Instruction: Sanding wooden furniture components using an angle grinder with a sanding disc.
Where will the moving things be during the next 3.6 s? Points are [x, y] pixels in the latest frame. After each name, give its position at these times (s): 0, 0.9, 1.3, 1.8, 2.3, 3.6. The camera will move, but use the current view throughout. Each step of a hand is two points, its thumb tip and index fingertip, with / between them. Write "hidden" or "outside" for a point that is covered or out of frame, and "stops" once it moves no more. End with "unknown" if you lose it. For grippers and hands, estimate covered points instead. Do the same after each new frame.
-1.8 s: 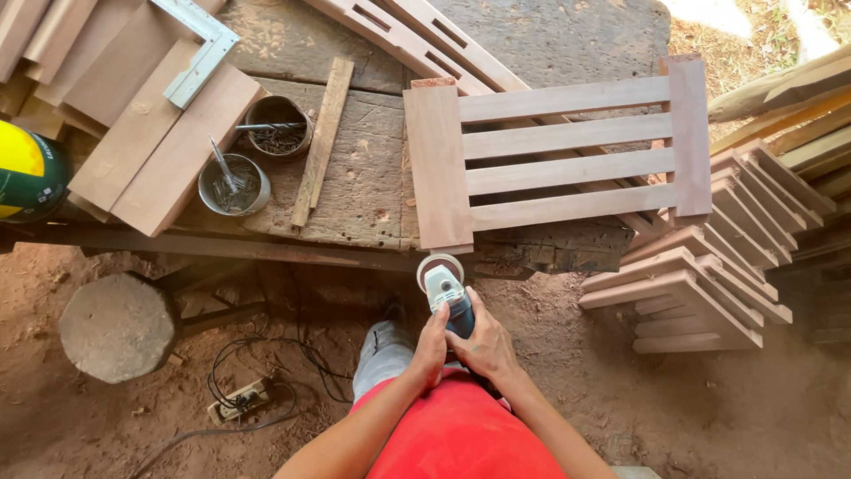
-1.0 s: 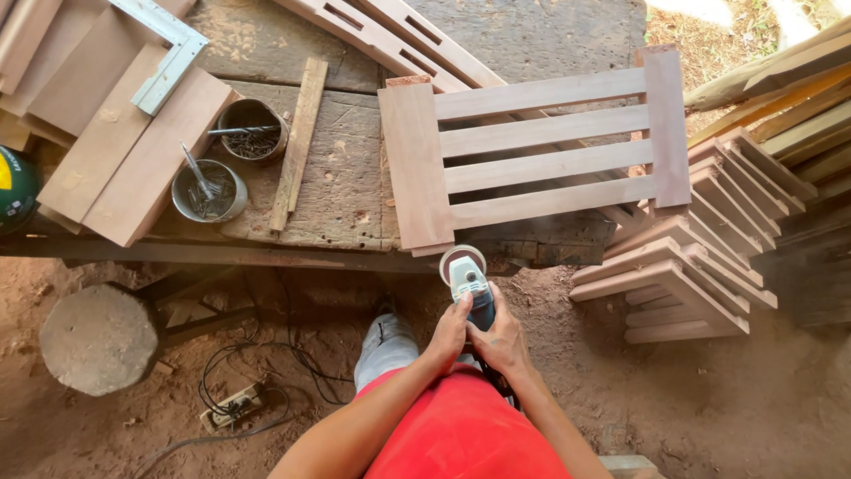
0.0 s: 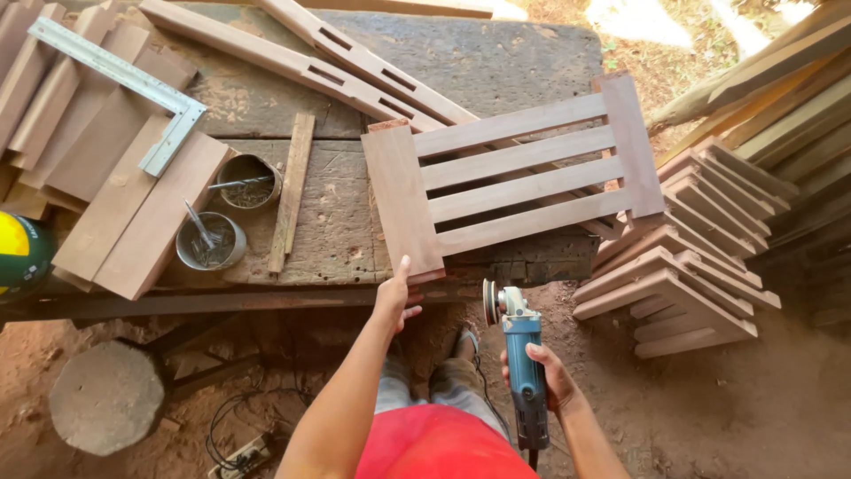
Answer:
blue angle grinder with sanding disc: [523, 357] [528, 353] [524, 340] stops
left hand: [403, 261]/[410, 278] [419, 284]/[413, 260] [418, 291]/[419, 257] [418, 292]/[420, 258] stops
right hand: [525, 349]/[505, 345] [531, 335]/[510, 341] [523, 323]/[510, 331] [522, 322]/[509, 331] [520, 323]/[508, 335] [515, 324]/[512, 331]

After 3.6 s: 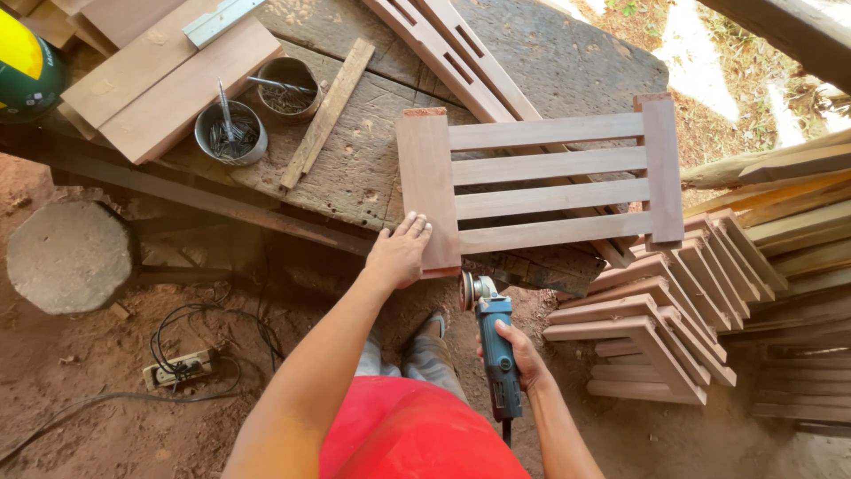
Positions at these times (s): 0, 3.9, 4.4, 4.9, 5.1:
blue angle grinder with sanding disc: [496, 341] hidden hidden [626, 411] [645, 386]
slatted wooden chair back panel: [543, 184] [503, 177] [495, 187] [510, 156] [510, 156]
left hand: [412, 264]/[427, 228] [539, 154]/[525, 154] [557, 132]/[546, 118] [424, 293]/[421, 292] [426, 317]/[419, 310]

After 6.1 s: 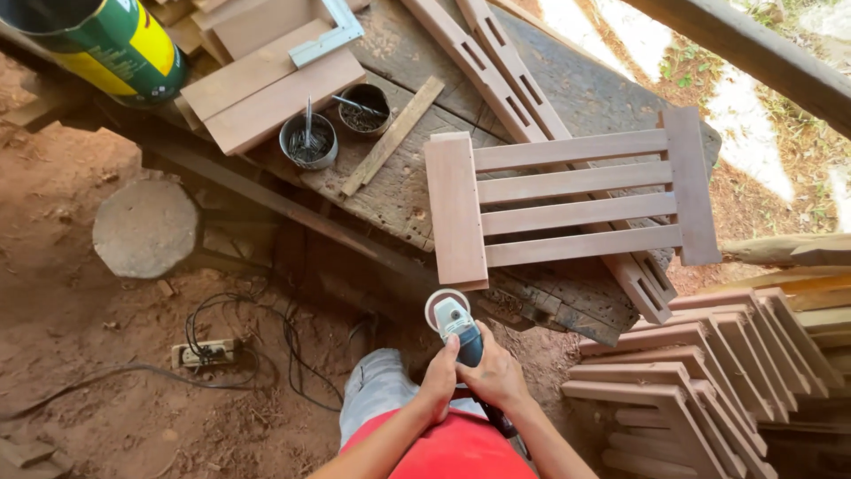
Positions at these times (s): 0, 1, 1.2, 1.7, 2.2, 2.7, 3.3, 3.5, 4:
blue angle grinder with sanding disc: [467, 342] [480, 332] [486, 331] [501, 328] [509, 334] [482, 330] [455, 339] [462, 341] [486, 338]
left hand: [450, 339]/[473, 345] [465, 330]/[484, 338] [472, 330]/[489, 338] [487, 325]/[504, 332] [496, 331]/[510, 339] [486, 317]/[487, 331] [446, 328]/[454, 339] [455, 331]/[459, 340] [486, 325]/[485, 336]
right hand: [456, 364]/[478, 323] [469, 355]/[491, 317] [474, 353]/[497, 317] [488, 349]/[510, 314] [492, 351]/[521, 323] [469, 347]/[495, 318] [444, 361]/[463, 321] [448, 360]/[473, 322] [469, 356]/[498, 321]

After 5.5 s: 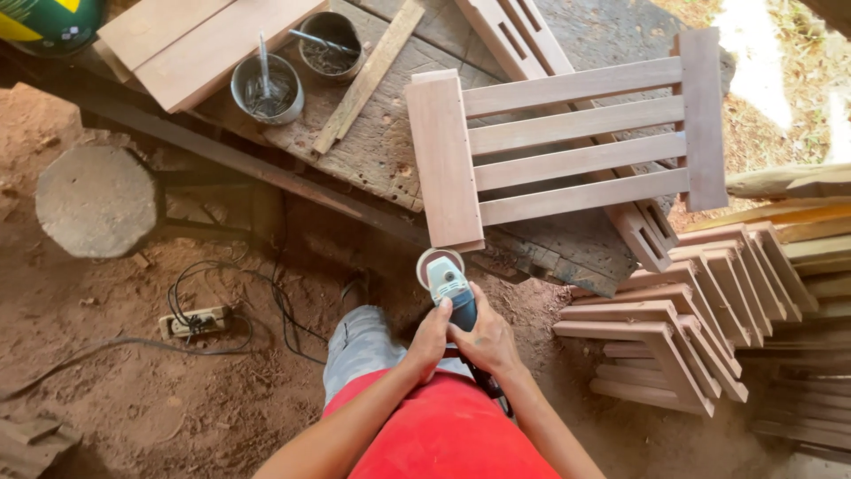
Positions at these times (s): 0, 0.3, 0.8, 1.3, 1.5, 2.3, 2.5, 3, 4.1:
blue angle grinder with sanding disc: [459, 305] [471, 301] [548, 313] [577, 376] [565, 356] [507, 318] [492, 315] [484, 308] [483, 307]
slatted wooden chair back panel: [569, 142] [569, 142] [569, 142] [569, 142] [573, 131] [527, 149] [524, 150] [519, 145] [517, 145]
left hand: [456, 295]/[462, 303] [470, 289]/[473, 300] [512, 306]/[514, 309] [434, 251]/[423, 248] [425, 217]/[429, 224] [391, 231]/[356, 221] [398, 229]/[391, 196] [398, 235]/[397, 201] [397, 234]/[396, 201]
right hand: [443, 323]/[470, 284] [455, 319]/[483, 281] [533, 322]/[554, 304] [576, 382]/[575, 367] [567, 363]/[556, 344] [509, 300]/[489, 303] [493, 291]/[473, 296] [488, 283]/[468, 290] [486, 284]/[468, 291]

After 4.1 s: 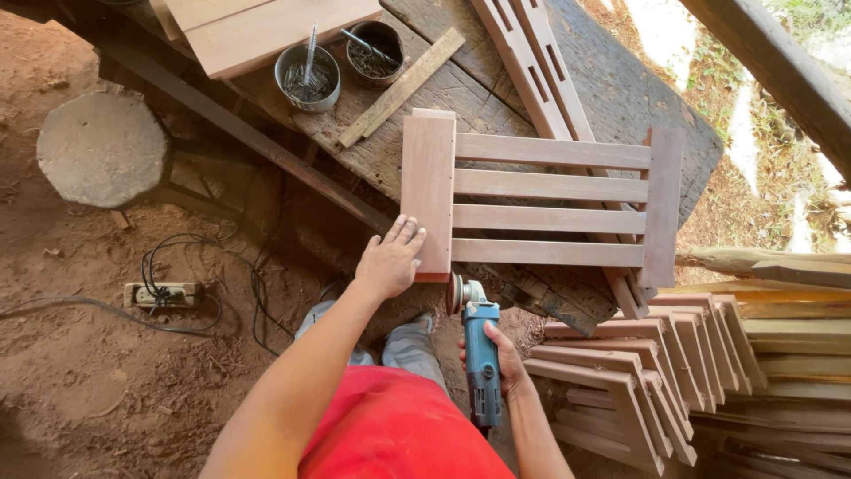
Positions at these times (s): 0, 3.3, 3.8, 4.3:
blue angle grinder with sanding disc: [481, 346] hidden hidden [526, 440]
slatted wooden chair back panel: [543, 202] [564, 172] [583, 168] [580, 170]
left hand: [415, 261]/[420, 229] [525, 153]/[503, 125] [506, 267]/[518, 247] [476, 150]/[457, 98]

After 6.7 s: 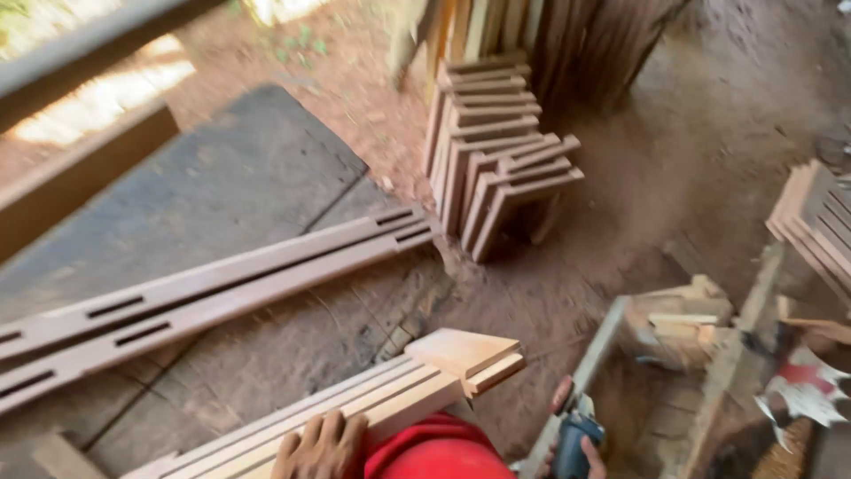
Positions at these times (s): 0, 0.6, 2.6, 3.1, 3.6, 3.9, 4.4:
blue angle grinder with sanding disc: [576, 439] [582, 451] hidden hidden [562, 420] [501, 420] [435, 431]
slatted wooden chair back panel: [332, 419] [271, 386] [309, 394] [292, 383] [264, 365] [262, 374] [262, 374]
left hand: [353, 433]/[353, 421] [320, 348]/[296, 317] [355, 431]/[333, 412] [341, 412]/[317, 392] [327, 387]/[295, 366] [459, 452]/[459, 473] [445, 439]/[449, 431]

